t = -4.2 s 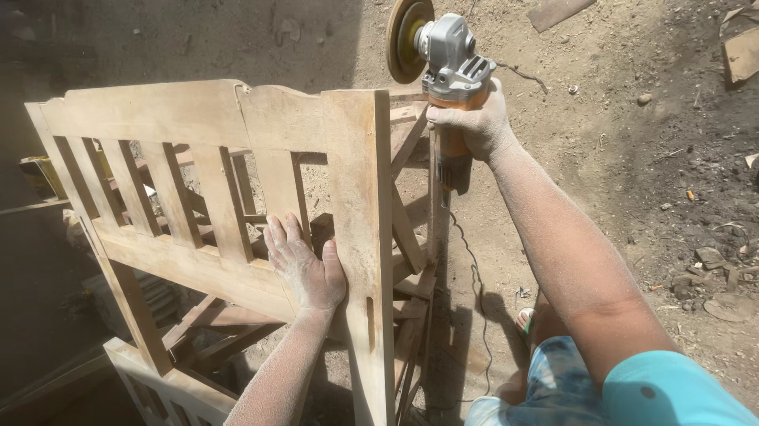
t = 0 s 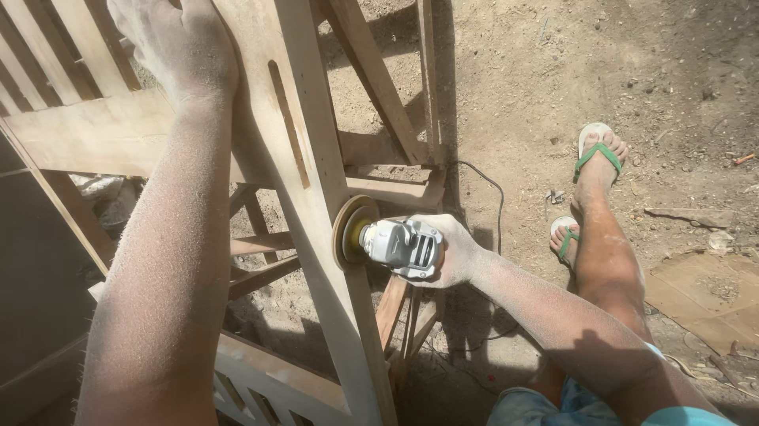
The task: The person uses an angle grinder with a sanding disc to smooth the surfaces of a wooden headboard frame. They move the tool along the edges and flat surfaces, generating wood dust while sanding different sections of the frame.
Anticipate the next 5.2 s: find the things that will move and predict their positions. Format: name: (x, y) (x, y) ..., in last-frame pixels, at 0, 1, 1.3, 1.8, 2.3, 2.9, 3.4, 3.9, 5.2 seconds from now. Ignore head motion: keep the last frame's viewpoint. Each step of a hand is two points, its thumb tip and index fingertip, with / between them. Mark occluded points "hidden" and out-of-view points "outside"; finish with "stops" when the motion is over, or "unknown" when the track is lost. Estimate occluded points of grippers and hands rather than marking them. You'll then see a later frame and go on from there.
orange angle grinder with sanding disc: (403, 245) outside (464, 36) outside outside (384, 309) outside hidden (269, 83)
left hand: outside outside outside outside outside (384, 392)/(390, 363) (342, 113)/(359, 98) unknown
right hand: (412, 235)/(391, 238) outside outside/(436, 2) (453, 405)/(444, 400) (405, 424)/(399, 419) (385, 280)/(378, 281) outside unknown

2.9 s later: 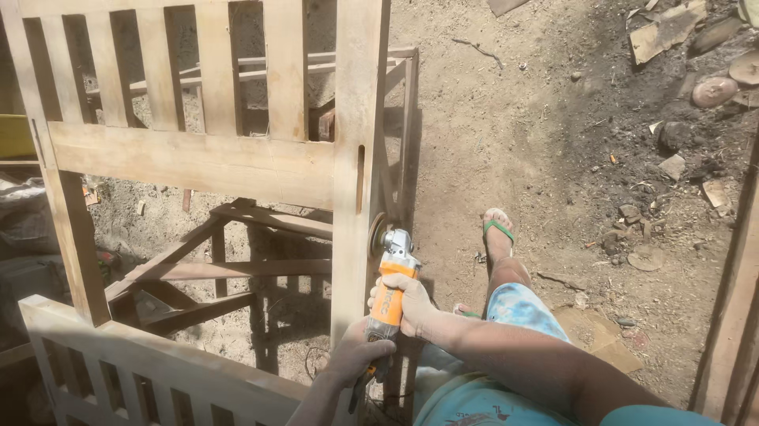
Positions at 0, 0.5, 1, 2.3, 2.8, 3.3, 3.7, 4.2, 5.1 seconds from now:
orange angle grinder with sanding disc: (388, 296) (405, 117) outside (378, 151) (385, 7) outside (372, 49) (358, 196) outside
left hand: (390, 346)/(391, 331) (405, 171)/(408, 165) outside (450, 114)/(389, 183) outside/(390, 42) outside (456, 6)/(391, 85) (418, 150)/(414, 169) outside
right hand: (388, 278)/(381, 280) (400, 92)/(392, 102) outside (382, 174)/(380, 176) (393, 24)/(393, 37) outside (378, 68)/(378, 75) (366, 198)/(364, 200) outside

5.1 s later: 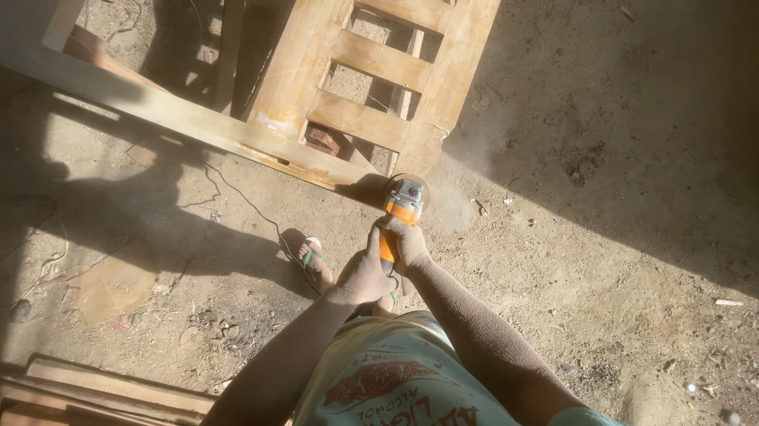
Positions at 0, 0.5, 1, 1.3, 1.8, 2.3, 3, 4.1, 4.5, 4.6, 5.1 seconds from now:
orange angle grinder with sanding disc: (397, 220) (417, 230) (307, 201) (231, 168) (321, 204) (402, 232) (231, 162) (435, 249) (380, 225) (353, 218) (413, 245)
left hand: (389, 276)/(370, 220) (404, 290)/(388, 234) (312, 260)/(280, 210) (244, 226)/(205, 180) (329, 265)/(297, 215) (389, 290)/(371, 233) (238, 218)/(199, 169) (413, 307)/(404, 251) (370, 282)/(354, 231) (351, 276)/(330, 224) (396, 299)/(385, 243)
right hand: (386, 221)/(385, 217) (408, 235)/(406, 231) (285, 212)/(284, 202) (235, 178)/(236, 181) (310, 208)/(311, 205) (386, 229)/(384, 225) (241, 204)/(238, 182) (413, 242)/(412, 237) (367, 233)/(365, 229) (349, 229)/(347, 226) (391, 236)/(392, 229)

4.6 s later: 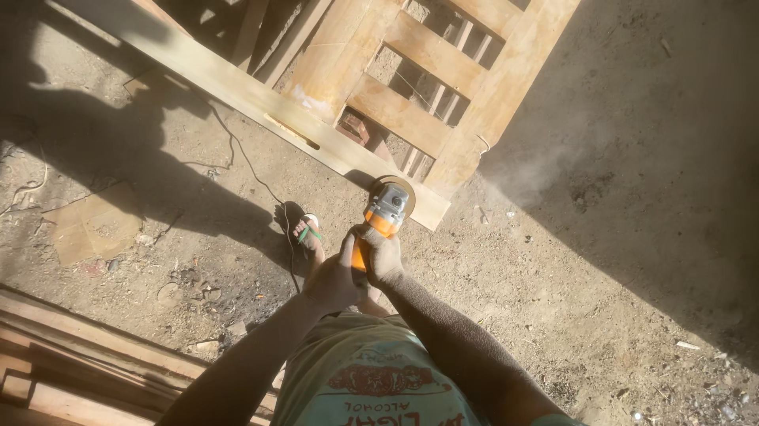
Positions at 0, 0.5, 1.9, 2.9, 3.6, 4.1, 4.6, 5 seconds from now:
orange angle grinder with sanding disc: (376, 227) (432, 266) (325, 177) (472, 223) (582, 106) (651, 60) (534, 140) (508, 169)
left hand: (365, 287)/(351, 229) (406, 317)/(404, 258) (319, 236)/(297, 176) (447, 277)/(438, 227) (494, 199)/(470, 188) (439, 365)/(440, 375) (451, 340)/(445, 344) (432, 296)/(420, 292)
right hand: (371, 239)/(367, 234) (413, 253)/(413, 245) (308, 169)/(308, 167) (462, 212)/(461, 206) (602, 84)/(590, 80) (650, 32)/(629, 38) (532, 152)/(528, 145) (495, 184)/(495, 174)

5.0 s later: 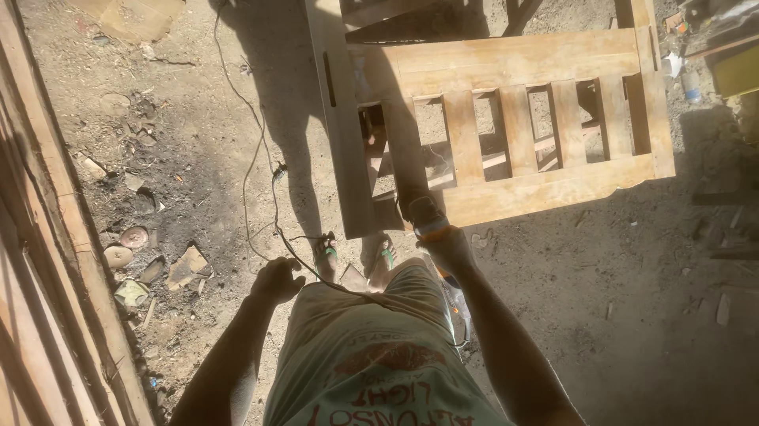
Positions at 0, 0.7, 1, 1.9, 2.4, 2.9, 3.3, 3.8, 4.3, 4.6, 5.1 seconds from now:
orange angle grinder with sanding disc: (439, 245) (424, 233) (408, 245) (418, 249) (399, 258) (411, 252) (410, 246) (401, 251) (445, 245) (445, 242) (438, 237)
left hand: (300, 282)/(296, 272) (294, 299)/(289, 295) (280, 329)/(269, 325) (271, 306)/(265, 302) (264, 306)/(258, 303) (267, 300)/(261, 296) (261, 309)/(253, 306) (272, 306)/(267, 302) (273, 300)/(268, 297) (272, 304)/(268, 301) (280, 297)/(275, 294)
right hand: (422, 245)/(429, 240) (401, 242)/(407, 242) (399, 245)/(404, 240) (397, 251)/(407, 250) (394, 252)/(400, 252) (393, 251)/(402, 250) (385, 252)/(393, 250) (379, 249)/(386, 247) (419, 237)/(425, 233) (419, 237)/(426, 233) (406, 239)/(413, 237)

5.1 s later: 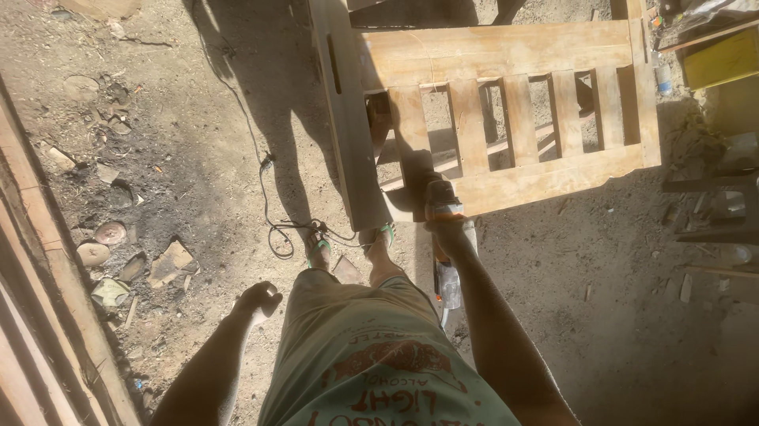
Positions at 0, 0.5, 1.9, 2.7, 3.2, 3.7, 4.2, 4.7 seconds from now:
orange angle grinder with sanding disc: (445, 230) (446, 222) (431, 93) (439, 77) (450, 73) (450, 121) (458, 172) (443, 80)
left hand: (282, 296)/(275, 294) (304, 278)/(298, 274) (400, 192)/(403, 188) (404, 192)/(399, 191) (394, 193)/(387, 190) (378, 214)/(348, 183) (368, 220)/(342, 189) (358, 214)/(342, 187)
right hand: (413, 232)/(419, 230) (426, 229)/(428, 224) (419, 86)/(423, 78) (422, 95)/(422, 85) (437, 108)/(429, 86) (444, 140)/(441, 122) (450, 175)/(445, 156) (429, 97)/(430, 86)

